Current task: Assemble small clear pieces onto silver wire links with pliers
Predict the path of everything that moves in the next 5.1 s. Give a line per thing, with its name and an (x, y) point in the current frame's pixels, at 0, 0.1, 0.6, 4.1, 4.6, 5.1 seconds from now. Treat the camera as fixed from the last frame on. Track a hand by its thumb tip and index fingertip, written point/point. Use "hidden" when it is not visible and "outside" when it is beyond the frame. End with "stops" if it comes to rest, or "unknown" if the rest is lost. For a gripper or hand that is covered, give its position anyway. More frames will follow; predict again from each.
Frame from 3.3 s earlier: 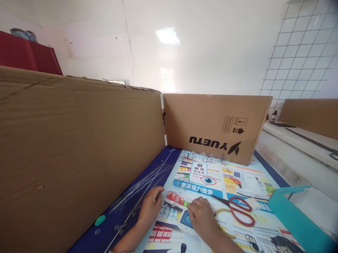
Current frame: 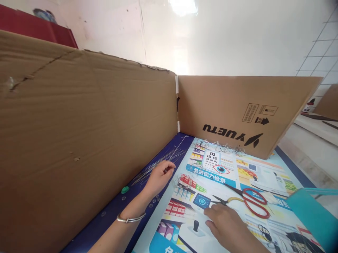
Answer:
left hand: (173, 169)/(176, 169) (178, 178)/(182, 178) (185, 192)/(187, 193) unknown
right hand: (211, 221)/(209, 222) (207, 221)/(204, 220) (203, 219)/(200, 216) outside (309, 249)/(303, 245) (310, 249)/(299, 244)

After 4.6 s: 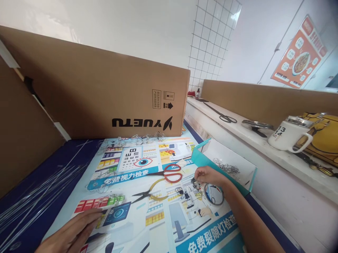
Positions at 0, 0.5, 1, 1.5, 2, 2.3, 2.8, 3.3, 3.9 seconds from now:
right hand: (198, 179)/(197, 179) (200, 178)/(196, 179) (195, 181)/(194, 177) (167, 238)/(171, 234) (155, 234)/(152, 237) (153, 242)/(158, 247) (156, 238)/(162, 242) (157, 237)/(158, 244) (158, 219)/(154, 228)

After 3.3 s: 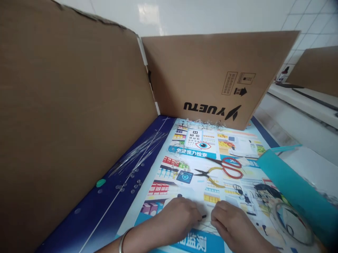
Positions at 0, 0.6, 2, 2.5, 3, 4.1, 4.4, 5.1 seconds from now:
small looped silver wire link piece: (207, 220) hidden hidden hidden (204, 190) (204, 189) (203, 188) (200, 185)
left hand: (196, 222)/(194, 227) (198, 209)/(198, 209) (200, 199)/(199, 199) (197, 193)/(199, 194) (197, 190)/(202, 195) (200, 192)/(200, 194) (201, 191)/(200, 193) (197, 189)/(197, 187)
right hand: (215, 220)/(215, 227) (215, 204)/(211, 209) (216, 198)/(208, 201) (213, 192)/(208, 198) (208, 193)/(206, 194) (206, 189)/(206, 191) (206, 189)/(205, 190) (212, 221)/(211, 222)

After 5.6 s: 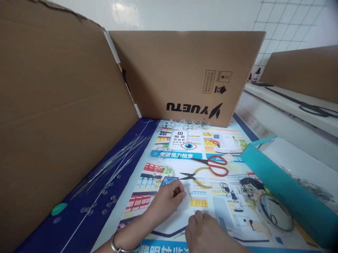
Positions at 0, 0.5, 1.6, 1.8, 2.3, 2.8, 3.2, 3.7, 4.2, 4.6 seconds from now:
left hand: (183, 192)/(183, 196) (189, 217)/(191, 227) (187, 210)/(188, 214) (189, 210)/(189, 212) (186, 210)/(186, 213) (181, 208)/(184, 208) (182, 206)/(186, 206) (184, 199)/(187, 201) (187, 195)/(187, 198) (191, 194)/(187, 199)
right hand: (191, 232)/(194, 235) (204, 222)/(204, 225) (202, 212)/(203, 218) (203, 209)/(200, 211) (200, 209)/(197, 211) (199, 207)/(193, 208) (200, 203)/(194, 208) (196, 199)/(195, 204) (191, 195)/(194, 199) (191, 195)/(193, 199)

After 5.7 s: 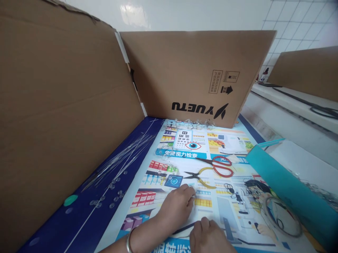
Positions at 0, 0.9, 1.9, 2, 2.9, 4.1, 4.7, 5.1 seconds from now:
left hand: (190, 198)/(194, 198) (190, 224)/(194, 235) (186, 206)/(188, 213) (188, 207)/(188, 212) (188, 208)/(190, 209) (196, 195)/(190, 198) (193, 195)/(190, 198) (181, 191)/(185, 193)
right hand: (196, 234)/(197, 238) (206, 230)/(209, 237) (208, 210)/(202, 214) (208, 210)/(202, 213) (205, 207)/(199, 210) (196, 195)/(198, 198) (196, 197)/(198, 201) (211, 241)/(210, 242)

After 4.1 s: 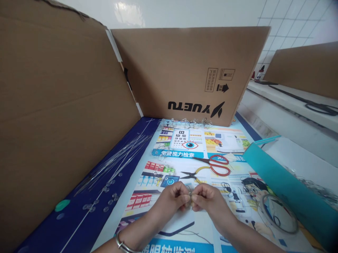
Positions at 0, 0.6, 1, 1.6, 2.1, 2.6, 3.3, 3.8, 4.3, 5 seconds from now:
left hand: (192, 195)/(187, 199) (190, 196)/(186, 199) (178, 192)/(181, 194) (183, 202)/(184, 206) (182, 224)/(185, 229) (184, 229)/(189, 228) (181, 212)/(187, 214) (189, 213)/(188, 218) (183, 201)/(188, 206) (194, 199)/(188, 200)
right hand: (192, 196)/(194, 198) (193, 198)/(194, 201) (208, 242)/(207, 243) (207, 230)/(203, 229) (208, 225)/(209, 229) (209, 226)/(209, 232) (202, 218)/(204, 224) (202, 212)/(201, 218) (200, 204)/(197, 210) (194, 196)/(194, 199)

